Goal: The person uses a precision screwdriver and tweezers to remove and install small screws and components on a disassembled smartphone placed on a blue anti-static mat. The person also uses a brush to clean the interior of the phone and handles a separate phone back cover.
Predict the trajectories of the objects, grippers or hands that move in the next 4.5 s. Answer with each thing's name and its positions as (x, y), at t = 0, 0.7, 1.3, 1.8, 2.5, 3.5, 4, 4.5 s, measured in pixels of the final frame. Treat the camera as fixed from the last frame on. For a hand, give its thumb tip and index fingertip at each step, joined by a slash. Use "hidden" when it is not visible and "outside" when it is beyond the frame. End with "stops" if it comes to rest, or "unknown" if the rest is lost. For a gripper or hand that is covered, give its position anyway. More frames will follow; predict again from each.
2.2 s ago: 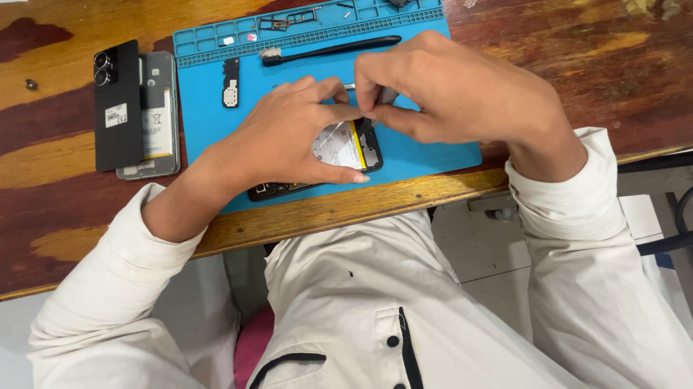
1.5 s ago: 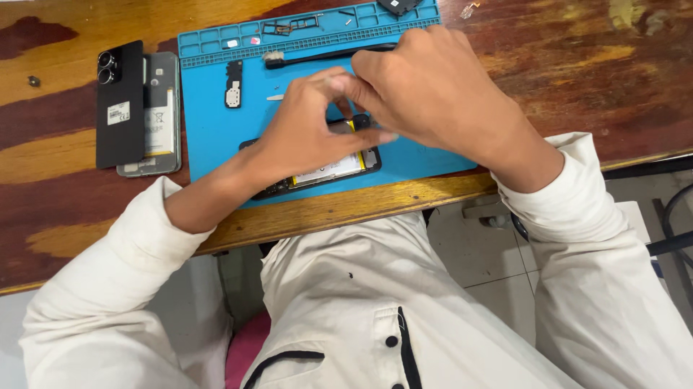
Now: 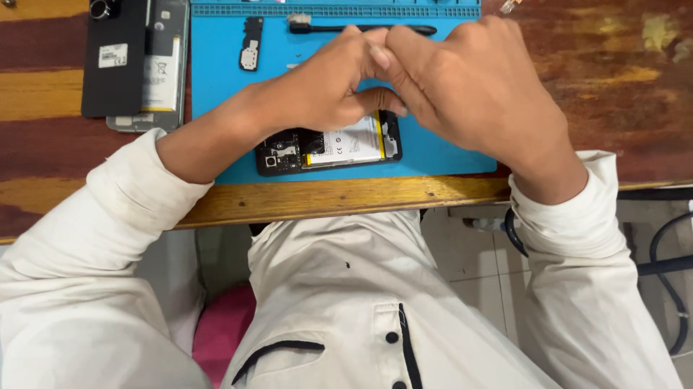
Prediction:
gray precision screwdriver: hidden hidden (413, 79) (408, 84) (401, 85) (402, 73) (399, 82) (405, 78)
left hand: (399, 108)/(407, 95) (406, 110)/(408, 97) (370, 159)/(378, 109) (367, 156)/(379, 107) (384, 137)/(385, 92) (414, 96)/(402, 62) (413, 105)/(397, 71) (408, 88)/(395, 65)
right hand: (374, 57)/(404, 68) (383, 63)/(418, 73) (415, 18)/(436, 29) (402, 29)/(426, 42) (392, 41)/(423, 55) (397, 19)/(416, 25) (392, 31)/(392, 17) (393, 29)/(394, 12)

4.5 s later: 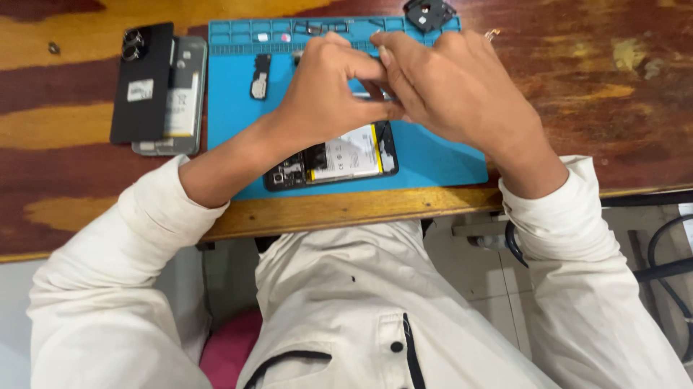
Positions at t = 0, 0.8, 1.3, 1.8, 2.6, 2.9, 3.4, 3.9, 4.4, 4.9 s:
gray precision screwdriver: (399, 101) (406, 96) (413, 88) (420, 55) (413, 63) (406, 65) (406, 52) (415, 36) (399, 43) (401, 43)
left hand: (403, 110)/(389, 91) (403, 107)/(405, 83) (396, 110)/(396, 53) (316, 97)/(319, 86) (329, 108)/(317, 102) (320, 105)/(313, 95) (314, 64)/(302, 67) (312, 31)/(314, 54) (320, 36)/(320, 70) (322, 38)/(323, 72)
right hand: (385, 59)/(386, 44) (403, 45)/(398, 25) (407, 33)/(393, 17) (414, 15)/(424, 22) (414, 13)/(415, 25) (406, 20)/(411, 25) (394, 43)/(410, 24) (397, 44)/(433, 5) (394, 49)/(419, 14) (394, 49)/(416, 13)

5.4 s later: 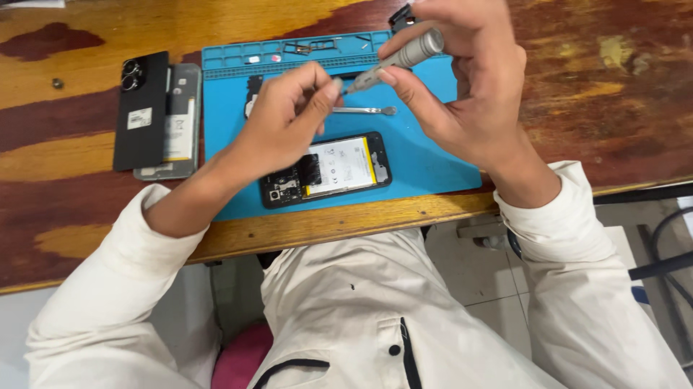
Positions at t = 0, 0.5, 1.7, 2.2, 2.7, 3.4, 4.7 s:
gray precision screwdriver: (398, 59) (428, 137) (412, 159) (415, 156) (413, 158) (415, 161) (447, 141)
left hand: (337, 91)/(333, 109) (382, 231)/(390, 176) (383, 197)/(393, 170) (382, 197)/(394, 168) (370, 155)/(384, 119) (295, 102)/(294, 89) (358, 115)/(352, 123)
right hand: (387, 69)/(427, 25) (425, 142)/(461, 116) (425, 161)/(428, 148) (420, 158)/(437, 138) (413, 176)/(430, 144) (401, 171)/(433, 140) (445, 142)/(506, 136)

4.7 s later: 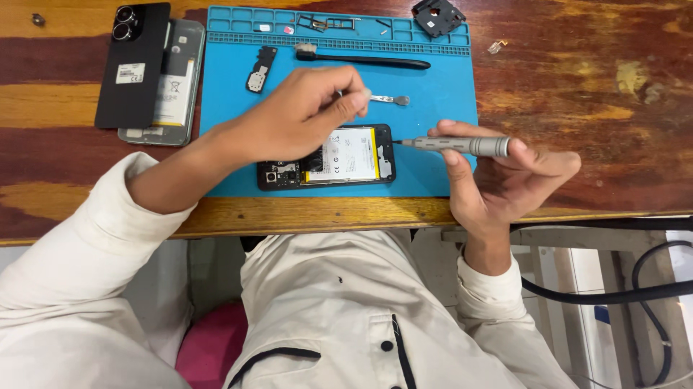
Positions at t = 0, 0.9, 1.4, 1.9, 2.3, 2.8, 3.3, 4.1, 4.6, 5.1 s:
gray precision screwdriver: (455, 145) (451, 158) (453, 159) (453, 157) (454, 157) (453, 156) (426, 113) (317, 86) (304, 112) (298, 121)
left hand: (366, 105)/(358, 112) (379, 127)/(365, 141) (381, 131)/(366, 144) (380, 133)/(365, 148) (379, 131)/(364, 147) (384, 134)/(373, 149) (362, 123)/(357, 125) (295, 100)/(293, 131) (290, 119)/(276, 145) (283, 126)/(277, 147)
right hand: (452, 146)/(516, 149) (449, 158)/(512, 173) (451, 158)/(514, 172) (453, 154)/(516, 170) (452, 156)/(515, 168) (455, 155)/(519, 167) (420, 123)/(474, 82) (315, 97)/(332, 56) (309, 123)/(325, 84) (307, 132)/(316, 93)

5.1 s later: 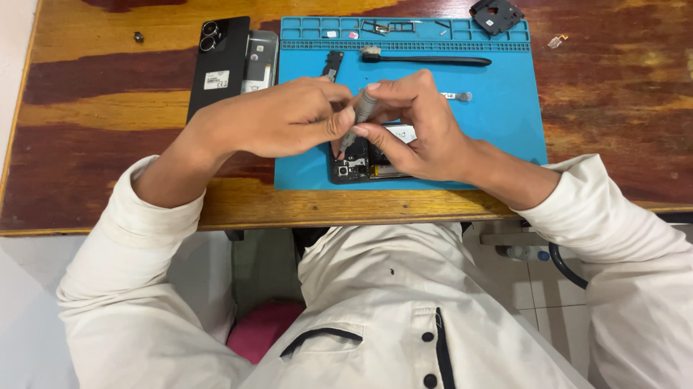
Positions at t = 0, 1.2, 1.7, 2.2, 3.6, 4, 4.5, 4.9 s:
gray precision screwdriver: (357, 120) (343, 125) (334, 134) (353, 120) (409, 53) (409, 54) (389, 81) (374, 106)
left hand: (348, 124)/(333, 147) (359, 83)/(362, 71) (361, 80)/(356, 70) (360, 44)/(346, 45) (344, 48)/(338, 75) (345, 52)/(341, 77) (353, 143)/(353, 140) (338, 197)/(356, 155)
right hand: (364, 130)/(377, 92) (378, 134)/(353, 118) (347, 155)/(338, 120) (350, 139)/(365, 100) (407, 67)/(462, 46) (405, 67)/(458, 47) (386, 92)/(413, 56) (374, 118)/(382, 77)

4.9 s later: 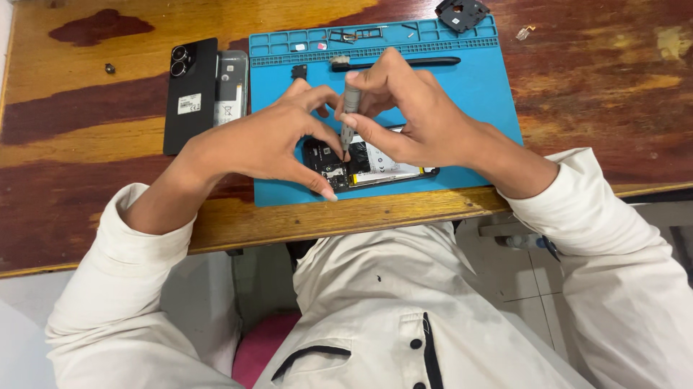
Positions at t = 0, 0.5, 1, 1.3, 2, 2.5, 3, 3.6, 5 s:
gray precision screwdriver: (350, 113) (341, 130) (344, 130) (342, 131) (439, 9) (421, 45) (413, 31) (427, 18) (490, 88)
black cleaning brush: (403, 63) (403, 63) (403, 63) (403, 63) (403, 63) (390, 40) (394, 34) (388, 2) (463, 126)
black phone back cover: (191, 96) (191, 96) (190, 103) (190, 100) (187, 97) (198, 105) (199, 85) (360, 142) (306, 102)
left hand: (326, 206)/(340, 163) (326, 189)/(338, 140) (239, 38)/(200, 14) (238, 47)/(178, 35) (227, 53)/(175, 7) (243, 67)/(180, 24) outside/(178, 7) (311, 115)/(310, 108) (262, 145)/(254, 87)
right hand: (351, 125)/(354, 85) (351, 145)/(341, 113) (357, 145)/(352, 120) (356, 151)/(356, 123) (409, 18)/(415, 9) (401, 59)/(399, 30) (400, 39)/(409, 22) (411, 26)/(410, 10) (471, 120)/(489, 118)

